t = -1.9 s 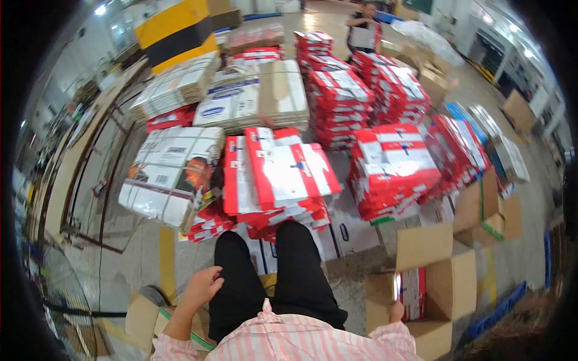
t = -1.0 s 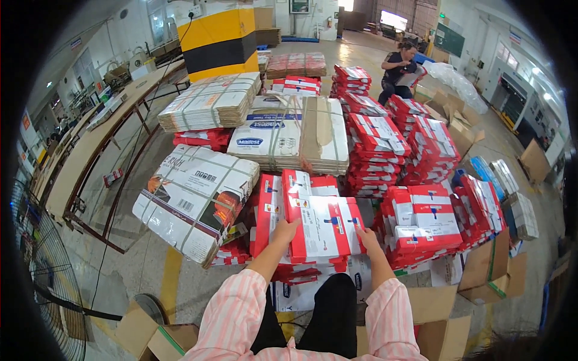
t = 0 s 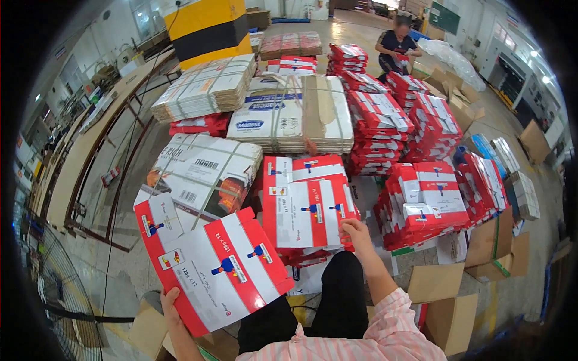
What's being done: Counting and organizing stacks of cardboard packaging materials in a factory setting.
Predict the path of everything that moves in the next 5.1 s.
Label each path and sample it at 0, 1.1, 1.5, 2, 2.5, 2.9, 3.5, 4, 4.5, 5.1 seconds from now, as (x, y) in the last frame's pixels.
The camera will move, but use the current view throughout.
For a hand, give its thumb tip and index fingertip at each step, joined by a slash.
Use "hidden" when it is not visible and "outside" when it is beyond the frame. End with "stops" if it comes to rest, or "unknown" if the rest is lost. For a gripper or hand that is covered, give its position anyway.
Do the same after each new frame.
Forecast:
bundle of red and white flat cartons: (219, 271) (223, 285) (217, 286) (235, 273) (282, 279) (270, 292) (261, 284) stops
bundle of red and white flat cartons: (312, 214) (315, 210) (309, 208) (333, 200) (331, 300) (322, 307) (301, 291) (302, 290) stops
left hand: (179, 291)/(177, 273) (195, 309)/(191, 295) (190, 307)/(186, 292) (216, 286)/(209, 270) (282, 302)/(266, 283) (278, 306)/(249, 284) (307, 301)/(285, 267) (301, 299)/(278, 268) (303, 302)/(281, 268) (303, 301)/(283, 265)
right hand: (345, 224)/(342, 222) (270, 205)/(273, 185) (266, 209)/(272, 179) (335, 198)/(340, 154) (341, 310)/(358, 271) (318, 318)/(341, 281) (321, 290)/(322, 282) (324, 289)/(322, 277) (318, 288)/(319, 282) (314, 284)/(318, 279)

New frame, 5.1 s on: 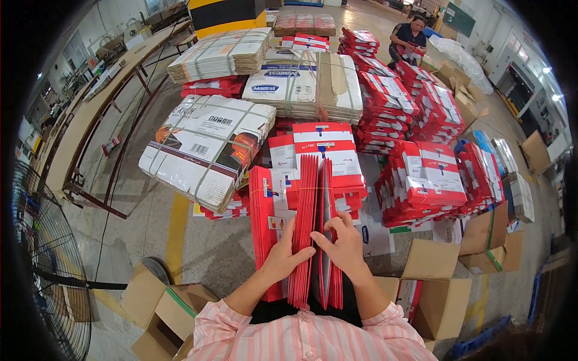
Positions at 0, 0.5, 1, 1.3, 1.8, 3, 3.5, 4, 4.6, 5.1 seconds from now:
left hand: (314, 251)/(294, 215) (314, 250)/(294, 215) (312, 247)/(296, 215) (306, 244)/(292, 214) (311, 247)/(298, 217) (308, 246)/(298, 215) (305, 245)/(308, 221) (314, 249)/(307, 231) (307, 246)/(304, 228) (304, 244)/(304, 224)
right hand: (325, 234)/(329, 229) (330, 231)/(331, 225) (323, 229)/(328, 224) (327, 229)/(333, 224) (332, 227)/(331, 220) (322, 230)/(331, 225) (324, 229)/(327, 223) (320, 231)/(327, 224) (336, 230)/(331, 225) (335, 228)/(332, 225)

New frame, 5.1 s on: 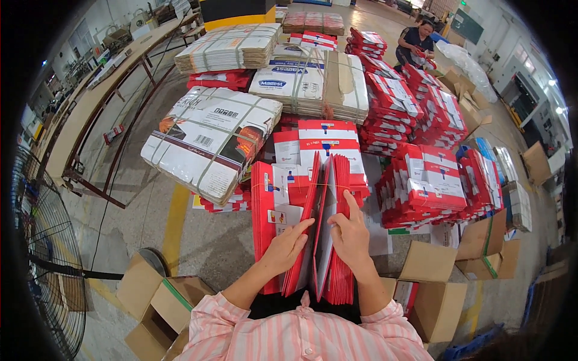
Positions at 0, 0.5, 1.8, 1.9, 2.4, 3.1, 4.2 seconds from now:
bundle of red and white flat cartons: (273, 223) (273, 223) (273, 223) (273, 223) (293, 227) (307, 226) (311, 227)
bundle of red and white flat cartons: (326, 228) (328, 229) (333, 231) (335, 231) (353, 254) (368, 232) (368, 232)
left hand: (305, 240)/(306, 220) (314, 244)/(303, 213) (311, 244)/(304, 216) (311, 247)/(304, 215) (293, 234)/(276, 210) (308, 236)/(287, 205) (312, 238)/(294, 207)
right hand: (337, 226)/(334, 222) (317, 230)/(331, 224) (336, 231)/(341, 215) (339, 231)/(345, 215) (356, 232)/(357, 222) (338, 233)/(331, 218) (324, 225)/(332, 222)

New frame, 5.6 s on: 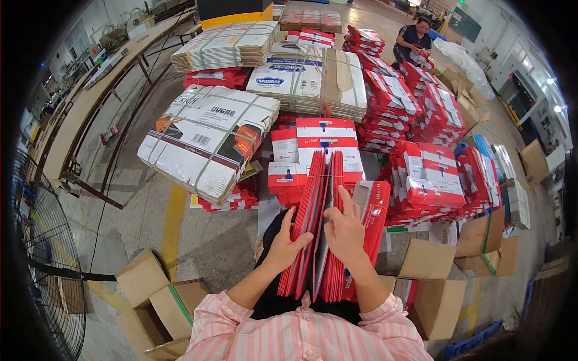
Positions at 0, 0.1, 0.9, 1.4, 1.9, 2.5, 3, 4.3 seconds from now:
bundle of red and white flat cartons: (316, 227) (315, 227) (317, 228) (318, 228) (317, 228) (312, 229) (279, 237) (326, 207)
bundle of red and white flat cartons: (370, 230) (370, 230) (370, 230) (370, 230) (370, 230) (370, 230) (362, 251) (408, 314)
left hand: (310, 236)/(293, 210) (311, 236)/(294, 209) (310, 234)/(298, 209) (305, 228)/(298, 209) (307, 229)/(301, 209) (300, 227)/(294, 209) (257, 234)/(243, 211) (275, 206)/(262, 165)
right hand: (331, 222)/(329, 217) (330, 221)/(329, 216) (328, 221)/(329, 217) (325, 220)/(325, 214) (319, 220)/(324, 214) (308, 227)/(314, 213) (349, 253)/(367, 241) (402, 310)/(403, 312)

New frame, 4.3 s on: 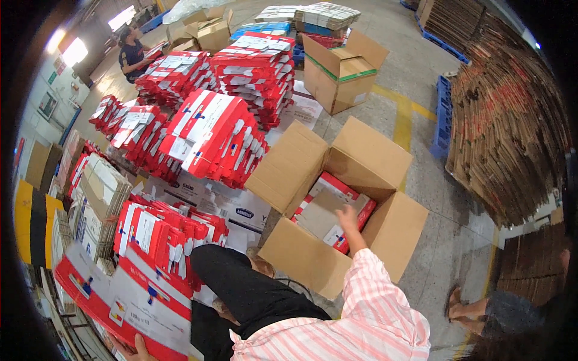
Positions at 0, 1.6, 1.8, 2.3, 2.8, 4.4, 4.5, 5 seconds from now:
bundle of red and white flat cartons: (140, 302) (332, 204) (298, 212) stops
bundle of red and white flat cartons: (154, 236) (154, 236) (154, 236) (155, 257) (127, 267) outside (141, 344) (160, 325)
bundle of red and white flat cartons: hidden (130, 234) (130, 234) (130, 234) hidden (144, 257) (184, 223) (180, 291)
left hand: (132, 338)/(109, 332) (176, 330)/(161, 324) (170, 313)/(162, 312) (160, 293)/(163, 293) (136, 308)/(137, 297) outside outside/(142, 358) (176, 331)/(166, 327)
right hand: (329, 212)/(335, 208) (316, 195)/(316, 194) (212, 204)/(209, 200) (159, 221)/(166, 214) (153, 267)/(147, 256) (132, 228)/(136, 237) (158, 216)/(152, 219) (154, 270)/(162, 276)

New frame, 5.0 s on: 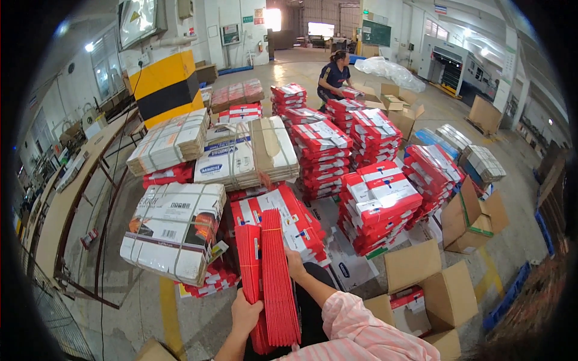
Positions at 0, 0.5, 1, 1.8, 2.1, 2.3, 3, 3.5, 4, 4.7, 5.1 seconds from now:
bundle of red and white flat cartons: (252, 284) (240, 305) (236, 291) stops
bundle of red and white flat cartons: (278, 278) (279, 282) (266, 285) (274, 285) (272, 285) (274, 284) (275, 285) (277, 283) (281, 282) stops
left hand: (259, 301)/(248, 289) (237, 304)/(226, 287) (275, 289)/(249, 265) (276, 291)/(250, 271) (277, 293)/(252, 274) (277, 292)/(252, 272) (279, 294)/(254, 272) (282, 295)/(256, 271) stops
right hand: (287, 248)/(282, 257) (278, 258)/(275, 257) (281, 282)/(279, 274) (296, 277)/(287, 266) (287, 277)/(288, 274) (292, 276)/(290, 270) (285, 275)/(286, 271) (280, 277)/(284, 270) (289, 272)/(284, 268) (283, 274)/(283, 269) (282, 272)/(283, 268)

